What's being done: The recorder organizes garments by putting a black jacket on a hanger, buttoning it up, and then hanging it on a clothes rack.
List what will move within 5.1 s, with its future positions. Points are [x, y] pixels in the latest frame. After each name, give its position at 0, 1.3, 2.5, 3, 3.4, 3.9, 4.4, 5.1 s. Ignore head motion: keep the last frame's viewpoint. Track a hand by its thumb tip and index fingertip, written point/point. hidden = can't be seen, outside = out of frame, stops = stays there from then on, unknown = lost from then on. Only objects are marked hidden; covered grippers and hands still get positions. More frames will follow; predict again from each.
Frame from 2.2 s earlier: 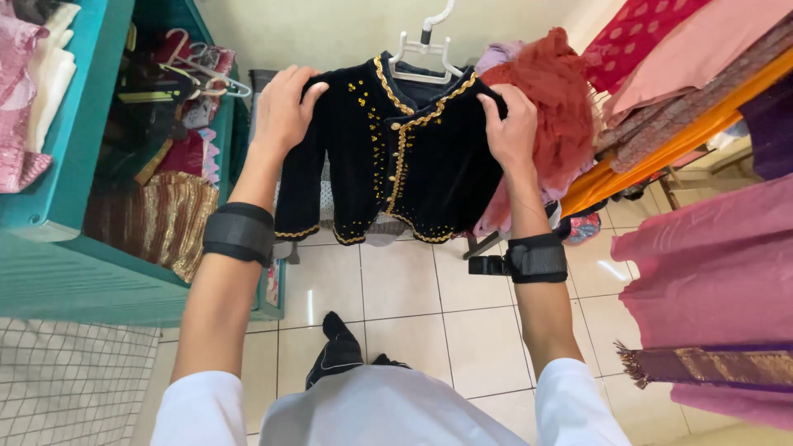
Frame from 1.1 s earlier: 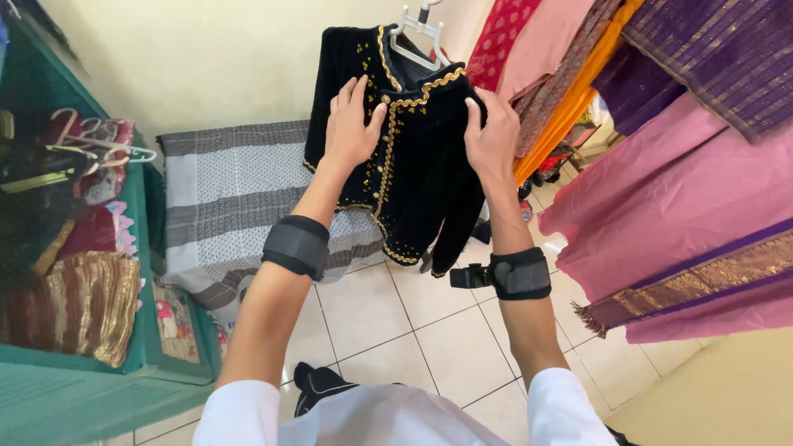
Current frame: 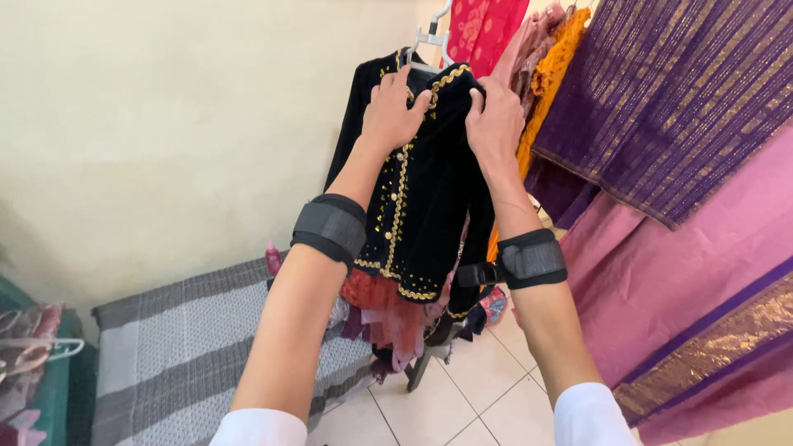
black gold-trimmed jacket on white hanger: [415, 180] [450, 94] [451, 82] [459, 75] [451, 80] [453, 81] [450, 131] [450, 131]
left hand: [428, 95]/[404, 65] [446, 24]/outside [436, 9]/outside outside [446, 0]/outside [433, 13]/outside [361, 118]/[346, 98] [271, 233]/[256, 222]
right hand: [476, 90]/[481, 81] outside outside outside outside outside [379, 109]/[382, 93] [347, 220]/[350, 205]

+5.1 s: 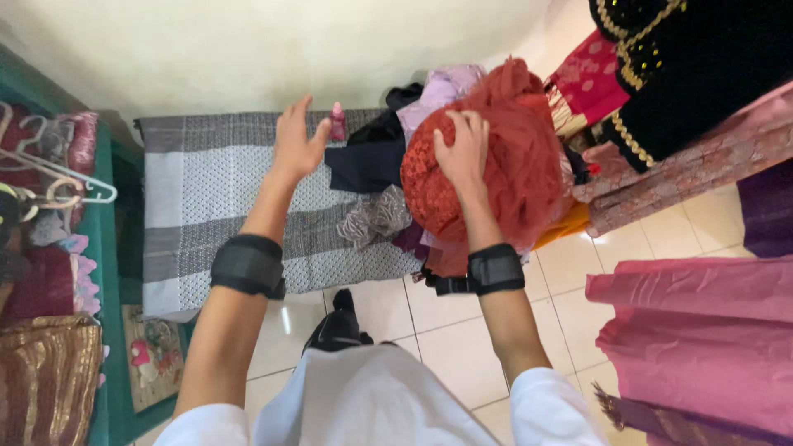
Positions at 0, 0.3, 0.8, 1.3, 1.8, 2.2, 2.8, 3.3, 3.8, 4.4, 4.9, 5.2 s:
red lace blouse: [489, 167] [489, 167] [469, 123] [385, 140] [393, 157] [386, 153] [372, 179] [371, 189] [375, 182] [395, 173] [385, 189] [367, 188]
lilac tulle garment: [444, 93] [444, 93] [444, 93] [444, 93] [444, 93] [444, 93] [444, 93] [466, 148] [465, 155] [504, 127] [502, 146] [502, 146]
left hand: [327, 119]/[307, 90] [314, 143]/[297, 118] [349, 141]/[337, 113] [350, 165]/[345, 154] [361, 169]/[356, 157] [328, 166]/[321, 149] [352, 167]/[326, 147] [350, 200]/[324, 163] [350, 172]/[321, 142] [361, 168]/[333, 149] [359, 186]/[337, 186] [306, 181]/[299, 175]
right hand: [439, 133]/[452, 113] [463, 142]/[511, 105] [443, 124]/[450, 115] [359, 148]/[368, 138] [428, 171]/[436, 150] [428, 162]/[435, 139] [405, 178]/[421, 182] [394, 181]/[421, 132] [468, 153]/[467, 130] [542, 118]/[553, 96] [453, 142]/[474, 109] [411, 188]/[416, 157]

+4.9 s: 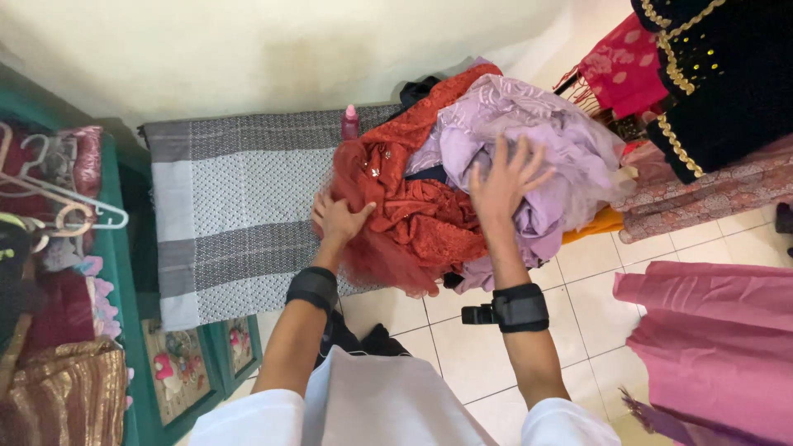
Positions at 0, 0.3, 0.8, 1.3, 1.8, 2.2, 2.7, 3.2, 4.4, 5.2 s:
red lace blouse: [399, 208] [383, 209] [337, 238] [314, 238] [310, 249] [310, 249] [310, 249] [310, 249] [310, 249] [296, 250]
small pink spray bottle: [349, 121] [349, 121] [349, 121] [349, 121] [349, 121] [332, 124] [328, 100] [294, 119] [134, 128] [143, 138]
left hand: [373, 206]/[348, 204] [318, 207]/[310, 200] [263, 303]/[253, 282] [208, 284]/[191, 278] [222, 214]/[205, 203] [252, 138]/[235, 118] [239, 135]/[222, 117] [209, 160]/[189, 146] [148, 196]/[119, 189] [197, 281]/[179, 276]
right hand: [476, 170]/[501, 138] [429, 213]/[434, 181] [360, 206]/[356, 171] [300, 202]/[279, 182] [322, 155]/[332, 131] [312, 127]/[321, 102] [312, 96]/[313, 79] [278, 131]/[273, 117] [131, 132]/[99, 92] [236, 198]/[230, 192]

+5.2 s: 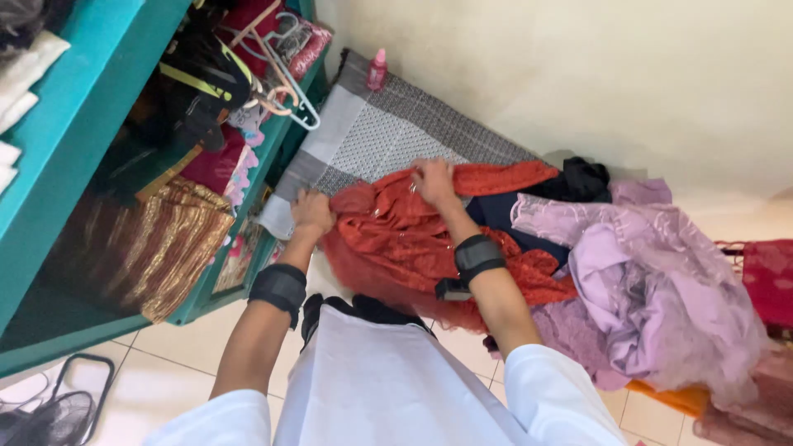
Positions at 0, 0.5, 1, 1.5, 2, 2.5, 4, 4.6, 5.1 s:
red lace blouse: [409, 242] [423, 235] [424, 239] [416, 237] [424, 219] [435, 217] [343, 379] [407, 277] [451, 218]
left hand: [338, 216]/[325, 202] [351, 215]/[341, 189] [384, 265]/[380, 255] [407, 233]/[378, 232] [362, 193]/[356, 191] [347, 176]/[346, 165] [233, 370]/[220, 366] [382, 216]/[377, 210] [452, 103]/[453, 91]
right hand: [412, 176]/[412, 168] [463, 161]/[467, 154] [461, 202]/[455, 185] [435, 185]/[413, 160] [449, 147]/[443, 133] [539, 188]/[541, 170] [456, 433]/[466, 435] [502, 346]/[502, 327] [552, 249]/[587, 265]

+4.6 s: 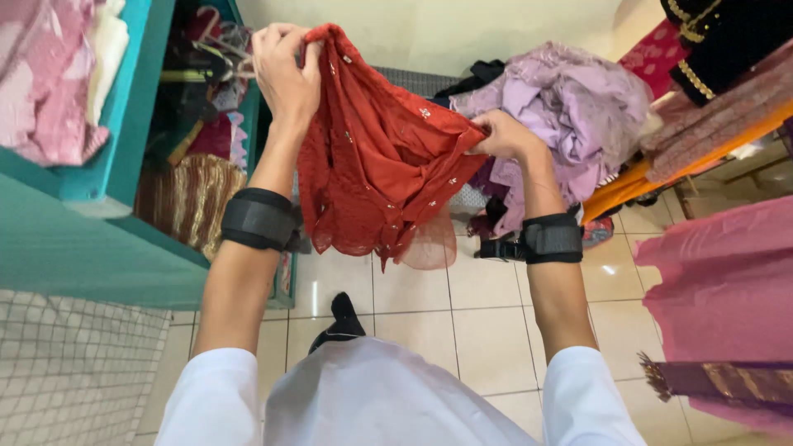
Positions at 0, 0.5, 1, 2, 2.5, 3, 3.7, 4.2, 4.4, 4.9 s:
red lace blouse: [378, 155] [390, 88] [388, 76] [389, 78] [387, 104] [379, 103] [383, 109] [405, 92] [405, 97] [402, 113]
left hand: [315, 39]/[309, 35] outside outside outside [374, 108]/[362, 101] [350, 113]/[334, 101] [351, 107]/[333, 91] [313, 83]/[311, 80] [307, 72]/[303, 67] [373, 69]/[366, 49]
right hand: [468, 154]/[461, 141] [464, 63]/[492, 60] [478, 52]/[472, 60] [436, 17]/[437, 15] [431, 94]/[437, 92] [380, 81]/[380, 80] [430, 95]/[434, 96] [479, 5]/[483, 6] [481, 36]/[487, 27] [427, 67]/[424, 43]

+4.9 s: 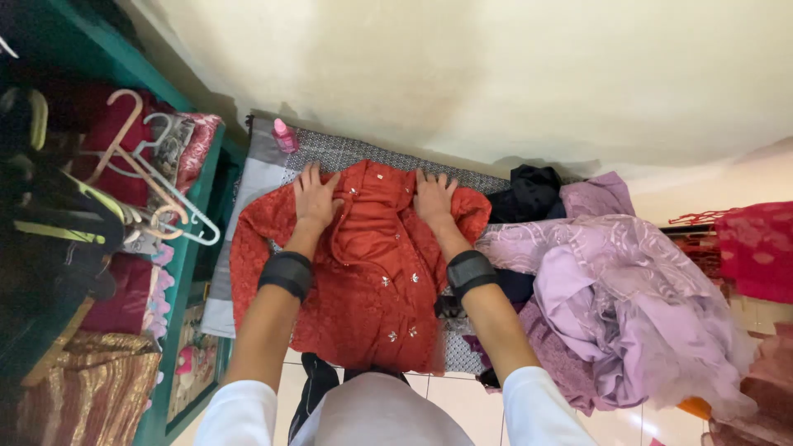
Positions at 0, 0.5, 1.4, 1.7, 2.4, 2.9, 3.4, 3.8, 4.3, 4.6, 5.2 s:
red lace blouse: [369, 263] [371, 266] [362, 277] [354, 288] [330, 289] [334, 289] [351, 280] [353, 272] [348, 252] [350, 250] [333, 254]
left hand: [342, 201]/[337, 173] [351, 160]/[341, 152] [314, 332]/[299, 324] [282, 332]/[274, 330] [294, 355]/[279, 337] [286, 343]/[273, 321] [310, 298]/[296, 274] [319, 272]/[303, 250] [287, 236]/[267, 217] [244, 204]/[235, 198] [293, 275]/[279, 272]
right hand: [415, 197]/[417, 168] [421, 172]/[423, 156] [409, 323]/[421, 316] [411, 342]/[418, 338] [380, 348]/[391, 341] [438, 314]/[445, 307] [574, 277]/[577, 266] [565, 261]/[564, 248] [432, 238]/[427, 231] [469, 241]/[465, 233] [365, 255]/[372, 250]

